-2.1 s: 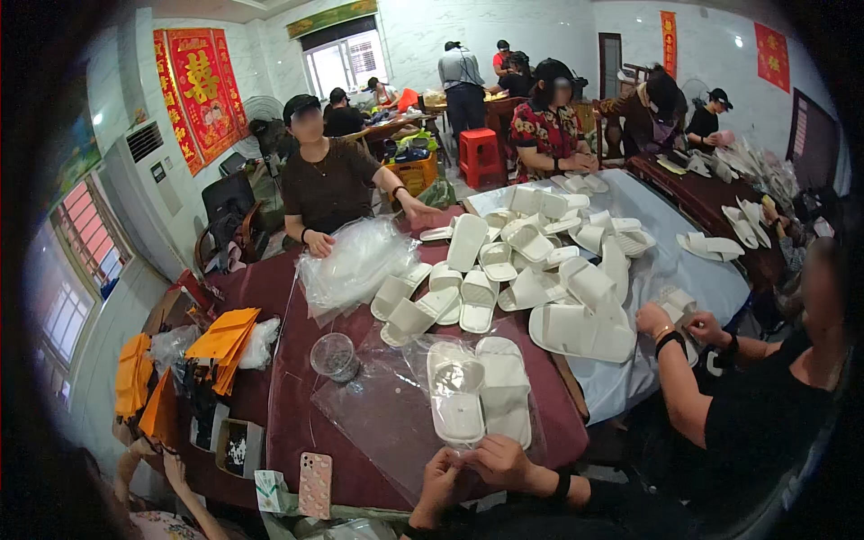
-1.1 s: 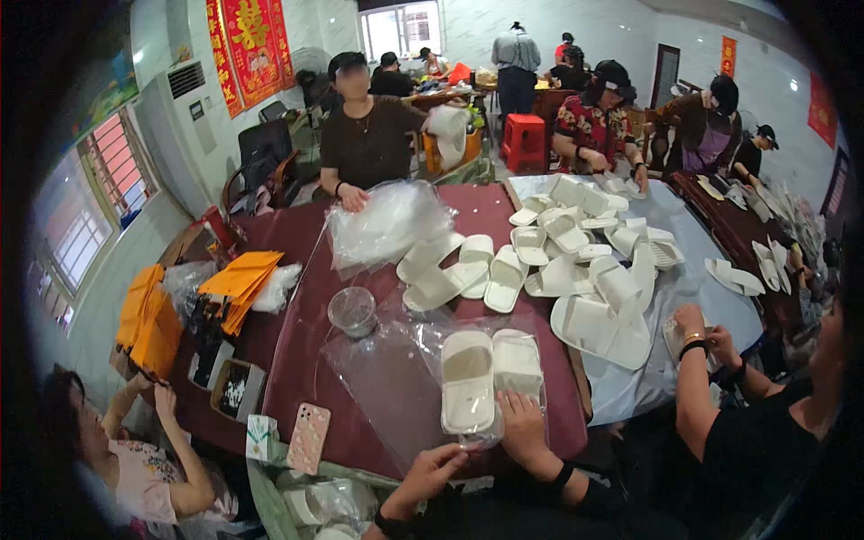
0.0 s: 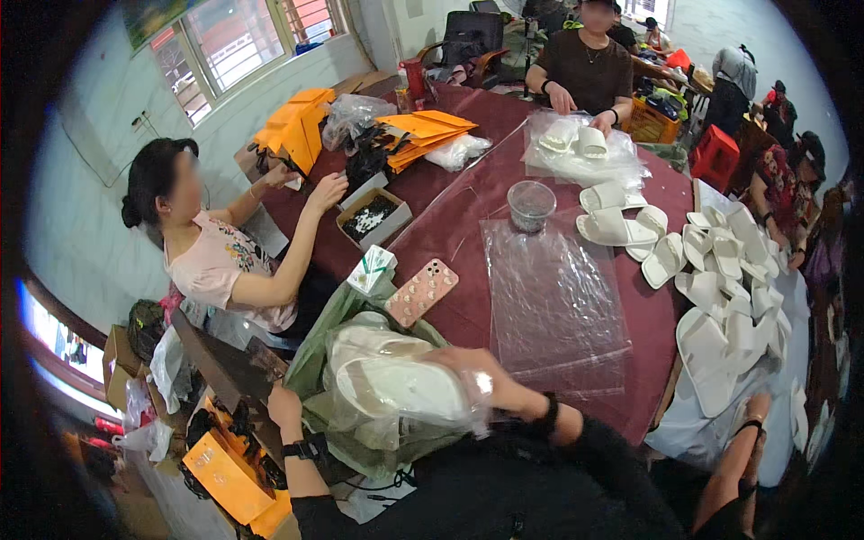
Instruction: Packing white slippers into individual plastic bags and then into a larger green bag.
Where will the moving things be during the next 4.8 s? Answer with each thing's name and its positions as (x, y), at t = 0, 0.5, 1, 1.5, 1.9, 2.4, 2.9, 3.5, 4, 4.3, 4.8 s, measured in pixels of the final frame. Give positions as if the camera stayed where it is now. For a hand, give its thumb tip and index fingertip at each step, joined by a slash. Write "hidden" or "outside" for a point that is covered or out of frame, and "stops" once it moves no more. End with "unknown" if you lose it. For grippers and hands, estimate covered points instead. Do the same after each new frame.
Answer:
pair of white slippers in clear bag: (398, 378) (370, 365) (381, 366) (373, 369) stops
large green woven sack: (371, 405) (371, 405) (395, 381) (399, 373) (391, 368) (389, 364) (365, 376) (353, 391) (334, 400) (343, 392) (356, 370)
small white and green box: (371, 270) (371, 270) (371, 270) (381, 262) (408, 251) stops
phone in pink patterned case: (421, 293) (421, 293) (421, 293) (421, 293) (421, 294) (444, 276) (437, 278) stops
left hand: (287, 389)/(282, 389) (288, 377)/(284, 379) (335, 324)/(324, 316) (381, 287)/(370, 264) (416, 287)/(395, 257) (439, 301)/(439, 268) (314, 426)/(293, 417) (297, 412)/(305, 409) (237, 417)/(245, 413) (246, 430)/(243, 431) (392, 420)/(393, 389)
right hand: (447, 393)/(426, 363) (408, 380)/(397, 360) (425, 383)/(410, 354) (447, 376)/(443, 357) (456, 367)/(456, 356) (444, 374)/(444, 370) (464, 384)/(476, 382) (433, 364)/(434, 371) (429, 349)/(436, 364) (447, 329)/(441, 344) (429, 335)/(441, 352)

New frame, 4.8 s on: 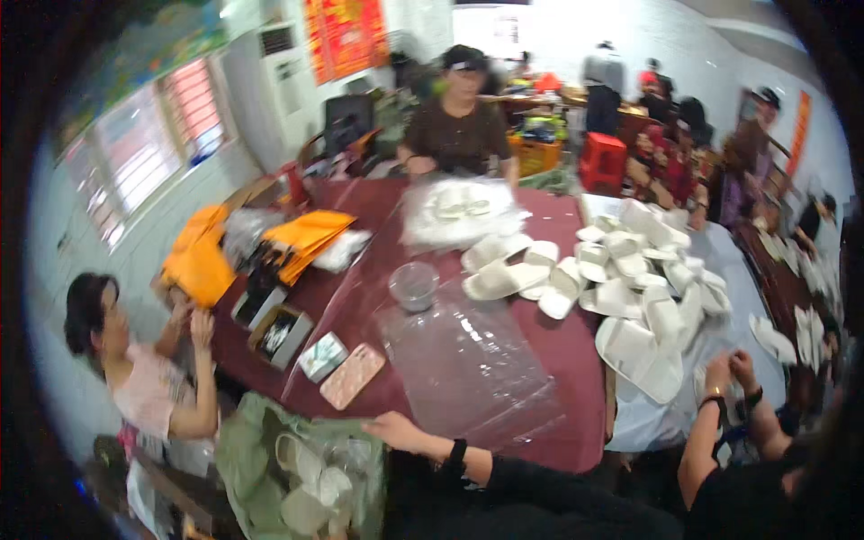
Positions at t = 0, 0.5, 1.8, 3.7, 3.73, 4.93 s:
large green woven sack: (300, 472) (316, 438) stops
clear plastic cup: (413, 286) (413, 286) (425, 280) (425, 261) stops
pair of quilted white slippers: hidden hidden (727, 390) (646, 353) (644, 352) (573, 359)
clear plastic bag: (466, 367) (466, 367) (464, 362) (487, 362) stops
left hand: (356, 508)/(347, 481) (412, 474)/(400, 437) (469, 410)/(457, 383) (481, 422)/(477, 393) (481, 422)/(477, 393) unknown
right hand: (363, 426)/(380, 438) (433, 409)/(434, 388) (420, 317)/(415, 288) (652, 337)/(667, 342) (647, 336)/(659, 339) (560, 373)/(560, 368)

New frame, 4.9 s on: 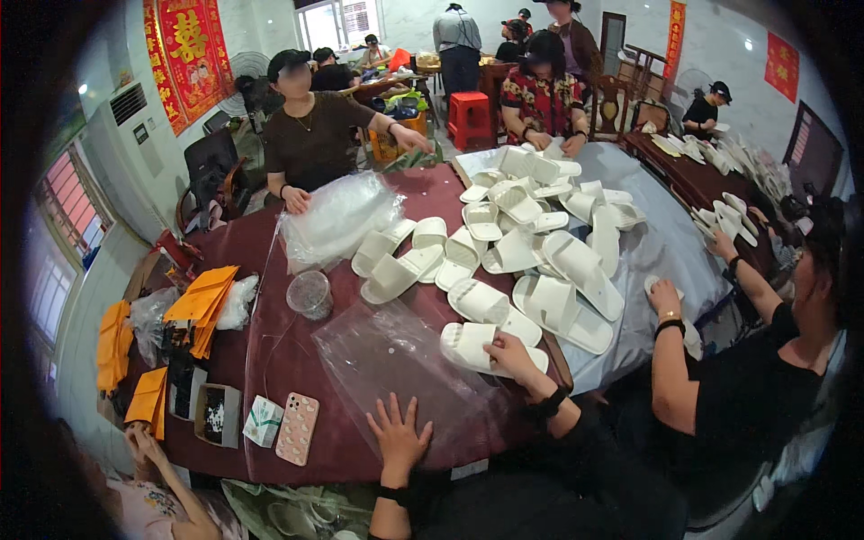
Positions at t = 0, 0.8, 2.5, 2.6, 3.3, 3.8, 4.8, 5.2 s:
pair of quilted white slippers: (491, 331) (504, 297) (458, 410) (461, 408) (466, 453) (481, 403) (456, 396) (447, 381)
clear plastic bag: (402, 378) (402, 378) (377, 375) (376, 374) (392, 369) (380, 381) (412, 361) (414, 357)
right hand: (485, 348)/(484, 343) (501, 324)/(497, 317) (461, 410)/(451, 400) (463, 409)/(455, 400) (484, 452)/(465, 447) (484, 408)/(479, 399) (460, 403)/(458, 389) (456, 385)/(456, 367)

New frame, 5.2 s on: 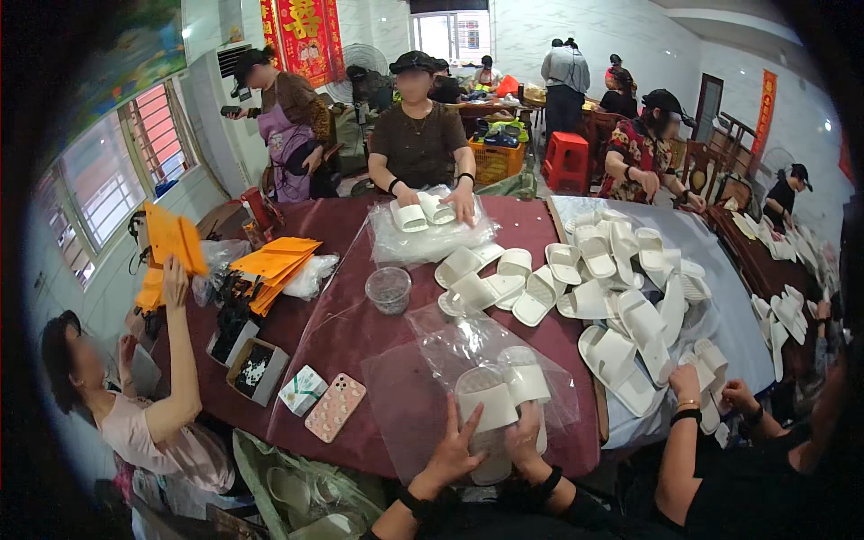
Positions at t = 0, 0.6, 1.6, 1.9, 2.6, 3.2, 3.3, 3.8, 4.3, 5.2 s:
pair of quilted white slippers: (502, 402) (502, 390) (471, 389) (473, 386) (473, 369) (471, 367) (470, 361) (476, 367) (487, 372) (379, 429)
clear plastic bag: (486, 371) (503, 379) (474, 386) (475, 386) (479, 382) (485, 380) (486, 377) (491, 380) (481, 376) (391, 435)
left hand: (494, 450)/(480, 403) (466, 435)/(477, 406) (439, 427)/(445, 409) (444, 431)/(441, 407) (456, 444)/(466, 412) (456, 441)/(461, 414) (456, 441)/(462, 414) (453, 439)/(459, 419) (430, 450)/(414, 426) (456, 465)/(470, 458)
right hand: (507, 409)/(511, 392) (504, 402)/(517, 388) (480, 448)/(470, 415) (500, 450)/(492, 416) (503, 411)/(511, 405) (472, 448)/(466, 431) (473, 446)/(466, 423) (473, 449)/(474, 407) (544, 387)/(544, 373) (468, 433)/(454, 415)

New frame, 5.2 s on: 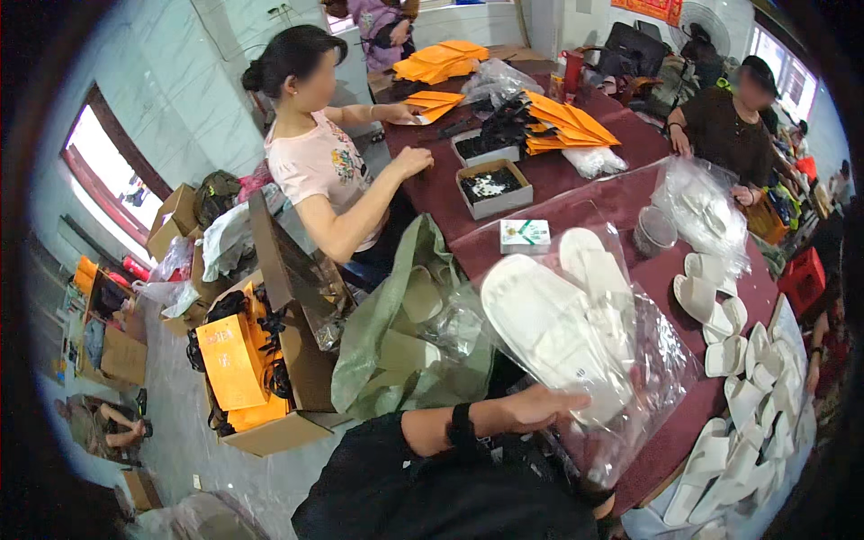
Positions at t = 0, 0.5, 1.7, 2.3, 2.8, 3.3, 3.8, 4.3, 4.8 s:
pair of quilted white slippers: (564, 324) (428, 224) (378, 281) (379, 310) (399, 320) (407, 309) hidden hidden hidden
clear plastic bag: (567, 337) (433, 246) (377, 296) (378, 325) (395, 334) (406, 316) hidden hidden hidden
clear plastic bag: (655, 364) (624, 373) (636, 378) (637, 376) (648, 379) (687, 395) (709, 428) (732, 440) (785, 478)
left hand: (582, 409)/(589, 413) (477, 324)/(476, 305) (369, 321)/(353, 299) (366, 340)/(355, 316) (393, 358)/(385, 343) (427, 367)/(419, 332) (501, 357)/(505, 336) (573, 406)/(595, 391) (580, 407)/(604, 393)
right hand: (624, 396)/(624, 371) (603, 409)/(623, 379) (589, 415)/(612, 392) (588, 414)/(612, 391) (588, 415)/(613, 393) (575, 412)/(600, 390) (569, 412)/(599, 389) (590, 416)/(614, 396) (701, 465)/(711, 486)

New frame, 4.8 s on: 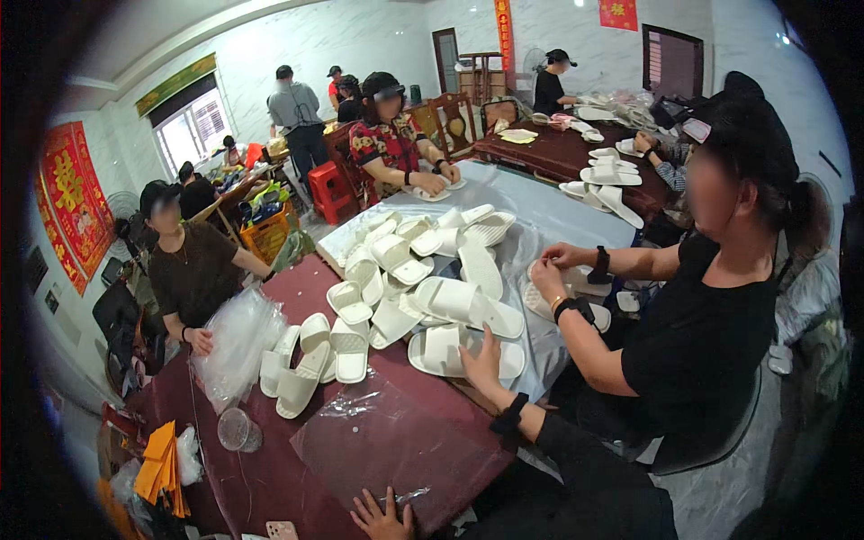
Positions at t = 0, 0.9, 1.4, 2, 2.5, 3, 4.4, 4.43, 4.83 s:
clear plastic bag: (378, 452) (378, 452) (378, 452) (378, 452) (378, 452) (378, 452) (325, 455) (322, 452) (314, 464)
pair of plain white slippers: (467, 331) (433, 391) (414, 438) (416, 434) (418, 425) (419, 493) (436, 500) stops
left hand: (408, 505)/(389, 488) (408, 508)/(390, 489) (400, 509)/(375, 494) (394, 509)/(369, 492) (420, 513)/(404, 496) outside (360, 498)/(360, 480) (362, 498)/(361, 480) (366, 510)/(356, 490)
right hand: (462, 347)/(485, 324) (434, 395)/(440, 378) (393, 446)/(401, 425) (405, 442)/(413, 432) (417, 427)/(413, 419) (439, 484)/(420, 481) (448, 507)/(427, 506) (448, 506)/(426, 506) (444, 502)/(424, 500)

